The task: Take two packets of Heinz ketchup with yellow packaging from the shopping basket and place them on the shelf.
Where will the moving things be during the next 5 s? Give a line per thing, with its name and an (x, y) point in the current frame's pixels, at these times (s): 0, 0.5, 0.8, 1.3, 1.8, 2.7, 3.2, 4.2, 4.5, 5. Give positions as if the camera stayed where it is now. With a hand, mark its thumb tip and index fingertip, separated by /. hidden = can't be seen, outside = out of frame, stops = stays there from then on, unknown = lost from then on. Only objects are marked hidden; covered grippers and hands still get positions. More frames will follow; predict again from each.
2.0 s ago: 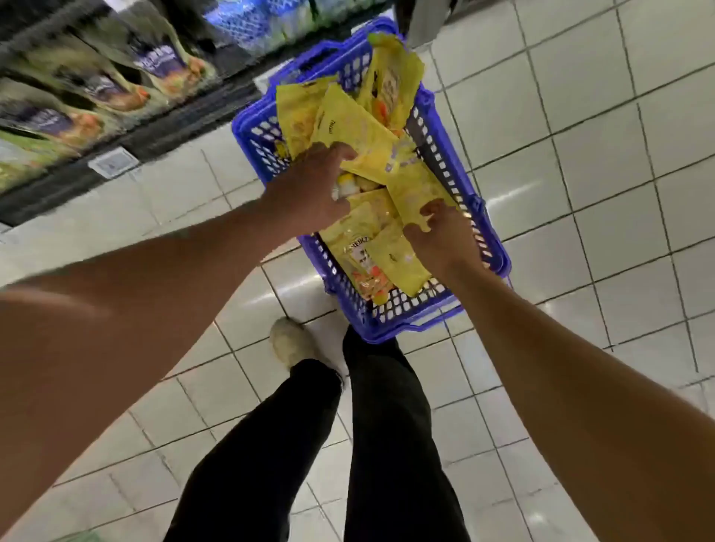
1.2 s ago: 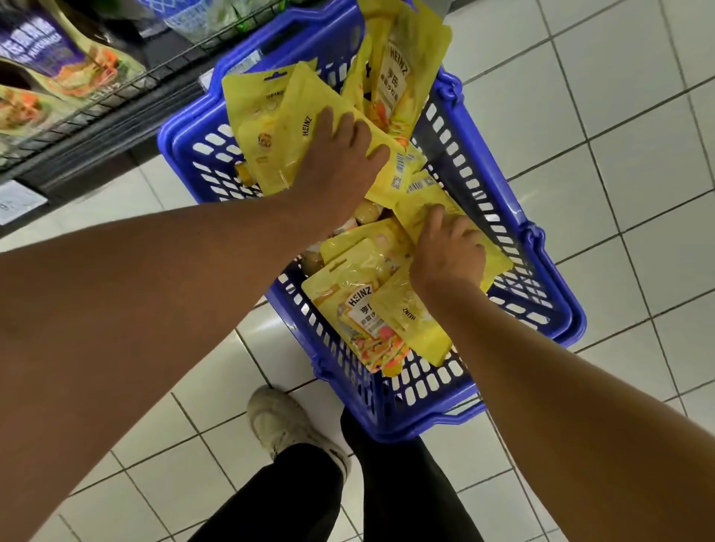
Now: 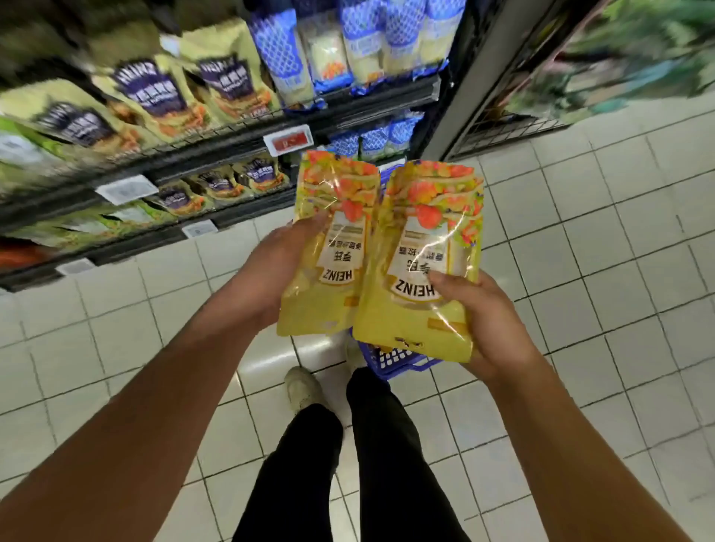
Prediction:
yellow Heinz sauce pouch: (330, 244) outside hidden hidden hidden hidden hidden hidden hidden hidden
yellow Heinz sauce pouch: (422, 259) (80, 333) hidden hidden hidden hidden hidden hidden hidden hidden
left hand: (326, 213)/(348, 226) outside/(10, 241) unknown
right hand: (428, 277)/(411, 254) (160, 436)/(89, 316) unknown

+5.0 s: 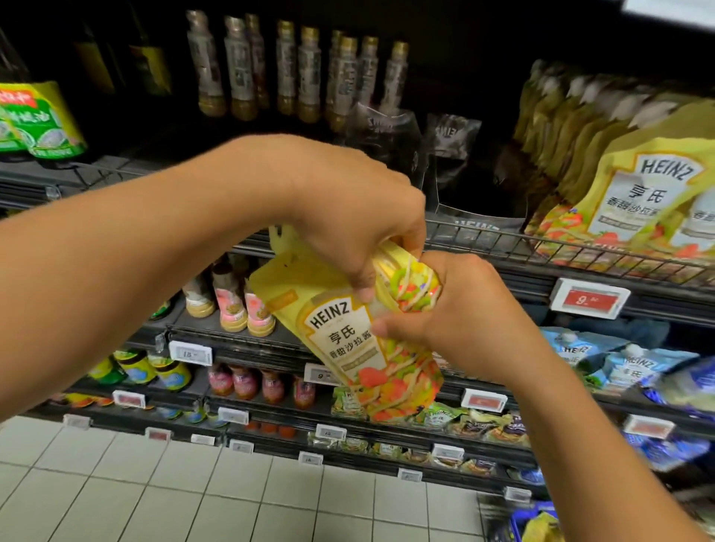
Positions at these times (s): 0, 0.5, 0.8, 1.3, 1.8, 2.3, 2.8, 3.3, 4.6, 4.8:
yellow Heinz sauce pouch: (374, 268) (444, 171) (440, 165) (456, 200) (521, 150) (504, 108) (479, 106) (468, 109) (481, 110) (481, 110)
yellow Heinz sauce pouch: (346, 335) (389, 262) (375, 251) (356, 213) (341, 137) (389, 85) (392, 89) (397, 93) (401, 87) (401, 87)
left hand: (379, 302)/(415, 249) (403, 229)/(326, 116) (382, 296)/(377, 246) (365, 239)/(372, 215) (334, 119)/(351, 133) (389, 92)/(391, 81) (388, 106)/(389, 88) (390, 117)/(383, 91) (395, 143)/(391, 135) (414, 191)/(408, 201)
right hand: (367, 329)/(394, 300) (411, 276)/(422, 257) (405, 268)/(414, 245) (442, 223)/(435, 204) (525, 157)/(518, 152) (509, 127)/(510, 123) (470, 105)/(482, 102) (476, 113)/(478, 108) (477, 165)/(477, 184) (457, 189)/(447, 210)

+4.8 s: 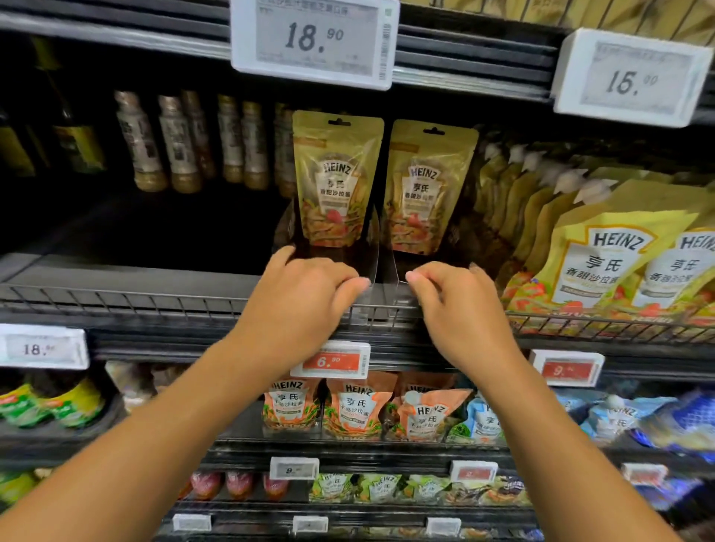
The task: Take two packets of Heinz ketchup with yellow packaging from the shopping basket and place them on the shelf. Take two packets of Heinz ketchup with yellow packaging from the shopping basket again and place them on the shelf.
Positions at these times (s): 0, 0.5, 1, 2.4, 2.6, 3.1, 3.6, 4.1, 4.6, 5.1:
left hand: (366, 276)/(363, 282) (372, 295)/(374, 298) (387, 308)/(384, 286) outside outside outside outside outside outside outside
right hand: (413, 268)/(405, 289) (405, 290)/(390, 295) (412, 300)/(394, 287) outside outside outside outside outside outside outside

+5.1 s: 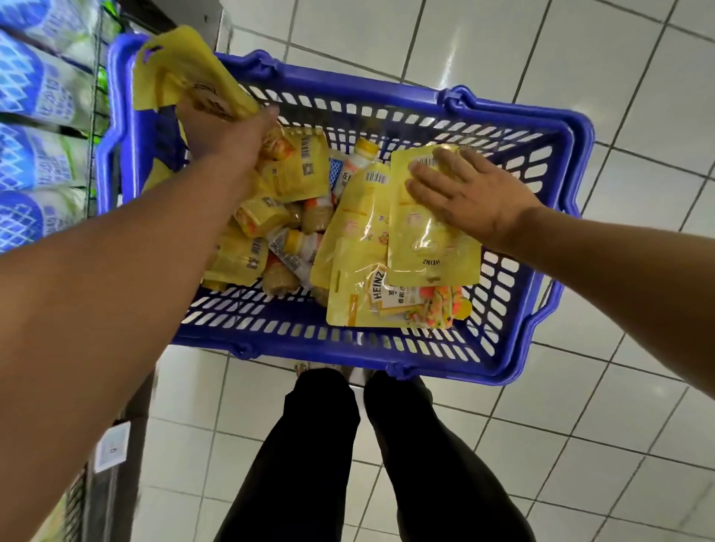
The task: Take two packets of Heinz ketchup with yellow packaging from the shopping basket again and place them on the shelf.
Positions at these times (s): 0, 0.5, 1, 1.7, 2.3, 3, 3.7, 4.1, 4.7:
yellow Heinz sauce pouch: (210, 92) (245, 135) (231, 153) hidden hidden hidden hidden hidden hidden
yellow Heinz sauce pouch: (432, 217) (419, 181) (533, 180) hidden hidden hidden hidden hidden hidden
left hand: (277, 100)/(202, 100) (284, 152)/(268, 139) (183, 96)/(307, 141) unknown
right hand: (474, 228)/(408, 176) (431, 203)/(421, 209) (494, 264)/(471, 209) unknown

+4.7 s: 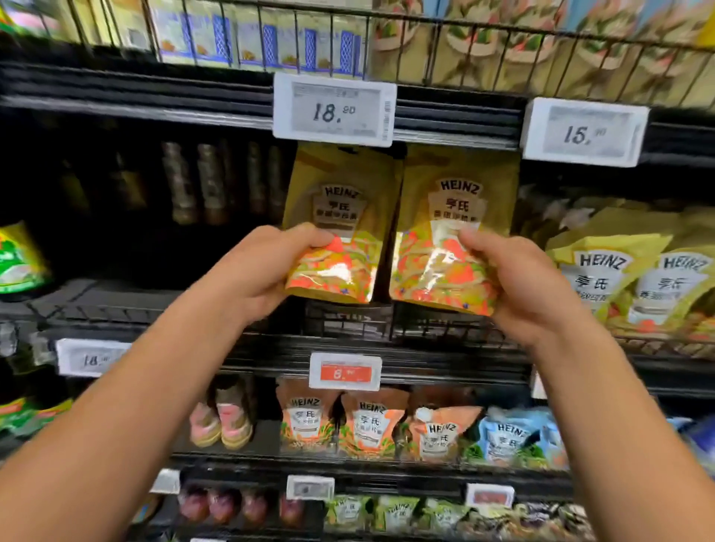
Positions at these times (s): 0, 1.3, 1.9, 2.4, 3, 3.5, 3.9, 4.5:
yellow Heinz sauce pouch: (338, 221) (354, 236) (357, 229) (358, 226) (358, 227) (357, 219) (357, 219) hidden
yellow Heinz sauce pouch: (452, 229) (441, 245) (438, 235) (437, 232) (437, 231) (436, 233) (436, 233) hidden
left hand: (332, 239)/(333, 245) (351, 257)/(343, 231) (353, 252)/(345, 228) (355, 251)/(344, 227) (347, 235)/(316, 195) (395, 270)/(401, 247) (553, 363)/(564, 338) outside
right hand: (452, 234)/(442, 243) (443, 248)/(468, 234) (451, 228)/(448, 234) (458, 235)/(458, 226) (453, 260)/(454, 248) (453, 283)/(460, 265) (589, 381)/(601, 365) outside

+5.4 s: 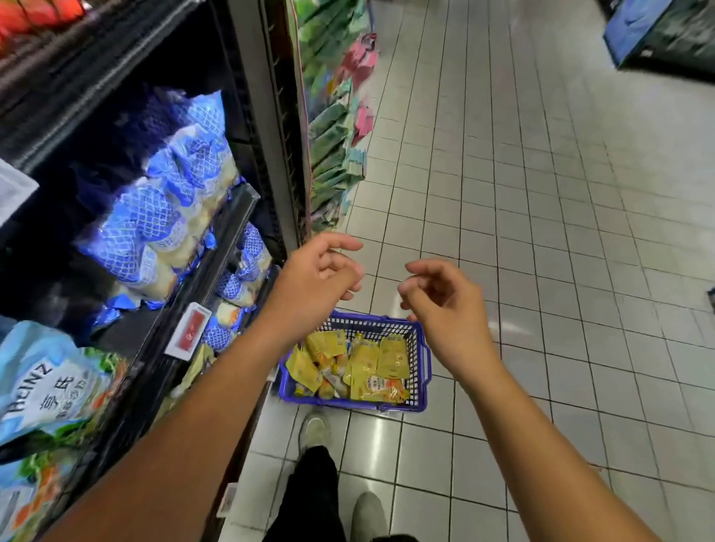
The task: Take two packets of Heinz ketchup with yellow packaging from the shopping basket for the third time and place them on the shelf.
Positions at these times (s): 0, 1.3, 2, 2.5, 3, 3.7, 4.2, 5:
yellow Heinz sauce pouch: (363, 358) (363, 358) (363, 358) (364, 359) (354, 345) (361, 321) (381, 287) (382, 303)
yellow Heinz sauce pouch: (393, 358) (393, 358) (393, 358) (387, 357) (385, 345) (401, 329) (430, 300) (454, 290)
left hand: (357, 270)/(360, 248) (358, 349)/(358, 346) (354, 361)/(370, 346) (350, 359)/(370, 350) (351, 345)/(351, 344) (364, 336)/(362, 328) (382, 307)/(382, 295) (407, 324)/(383, 310)
right hand: (403, 283)/(405, 268) (395, 361)/(398, 354) (407, 365)/(382, 339) (396, 364)/(380, 347) (387, 343)/(378, 347) (413, 326)/(390, 327) (422, 310)/(419, 305) (460, 309)/(440, 298)

